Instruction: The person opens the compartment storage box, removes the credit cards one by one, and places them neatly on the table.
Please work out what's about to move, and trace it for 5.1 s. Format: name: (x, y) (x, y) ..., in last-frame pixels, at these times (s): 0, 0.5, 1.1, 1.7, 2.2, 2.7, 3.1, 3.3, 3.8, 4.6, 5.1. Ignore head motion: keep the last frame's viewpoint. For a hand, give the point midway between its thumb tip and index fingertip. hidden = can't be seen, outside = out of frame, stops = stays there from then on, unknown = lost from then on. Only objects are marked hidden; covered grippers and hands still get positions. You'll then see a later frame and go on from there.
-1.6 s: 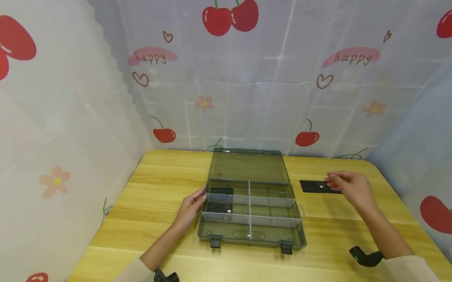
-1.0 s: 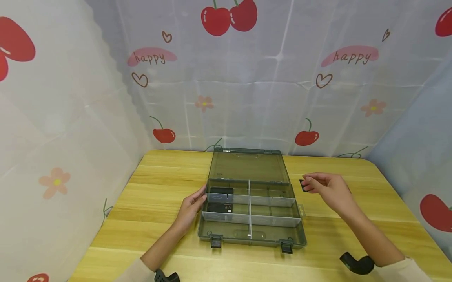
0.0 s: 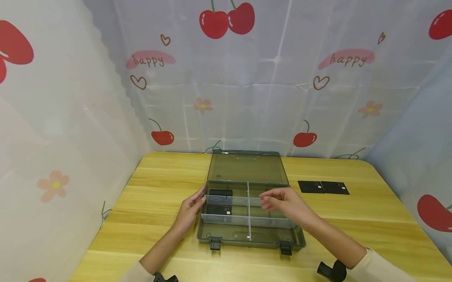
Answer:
right hand: (264, 198) (247, 201) (240, 199) (237, 199) (235, 200) (233, 200) (233, 199) (234, 200) (233, 200) (225, 198) (221, 200)

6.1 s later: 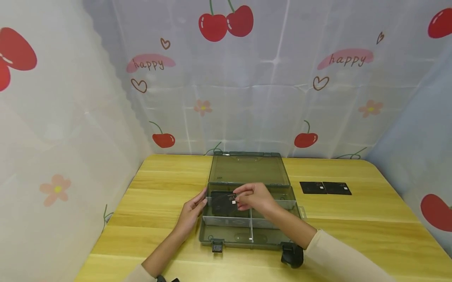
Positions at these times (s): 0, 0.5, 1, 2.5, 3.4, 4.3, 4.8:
black credit card: (225, 204) (234, 201) (246, 199) (286, 183) (305, 180) (316, 186) (317, 188)
right hand: (237, 196) (248, 194) (260, 193) (300, 179) (317, 177) (327, 182) (328, 185)

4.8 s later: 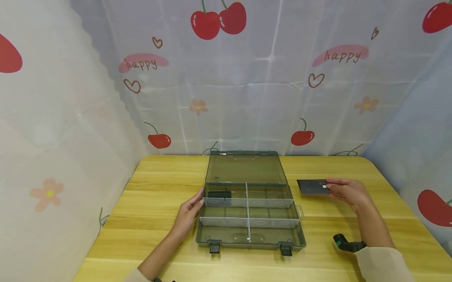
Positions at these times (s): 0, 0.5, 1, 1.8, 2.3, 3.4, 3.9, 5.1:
black credit card: (314, 186) (317, 189) (318, 195) (319, 199) (318, 199) stops
right hand: (325, 182) (327, 185) (330, 192) (332, 195) (332, 194) (336, 180) (326, 190) (324, 207)

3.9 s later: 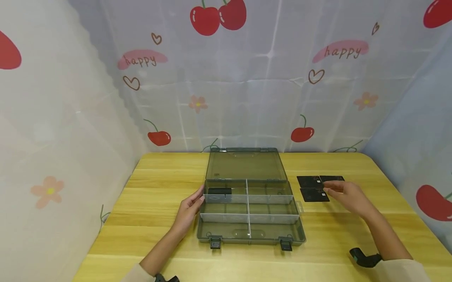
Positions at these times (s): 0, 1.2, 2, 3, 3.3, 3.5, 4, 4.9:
right hand: (325, 186) (324, 203) (314, 178) (276, 170) (266, 171) (258, 173) (244, 173) (233, 180)

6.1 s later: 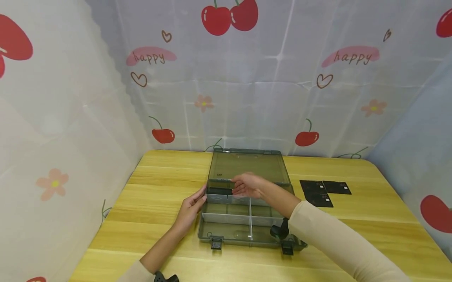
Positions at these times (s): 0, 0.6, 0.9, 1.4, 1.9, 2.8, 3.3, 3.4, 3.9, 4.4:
black credit card: (220, 193) (220, 193) (219, 192) (219, 191) (220, 190) (218, 189) (220, 187) (220, 187) (223, 186) (226, 185)

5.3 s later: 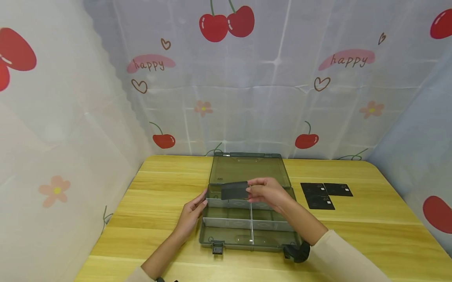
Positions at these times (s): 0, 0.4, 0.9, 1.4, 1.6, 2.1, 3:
black credit card: (235, 190) (243, 192) (253, 192) (267, 191) (276, 187) (294, 180) (318, 177)
right hand: (249, 187) (258, 189) (268, 190) (284, 188) (290, 185) (309, 178) (333, 175)

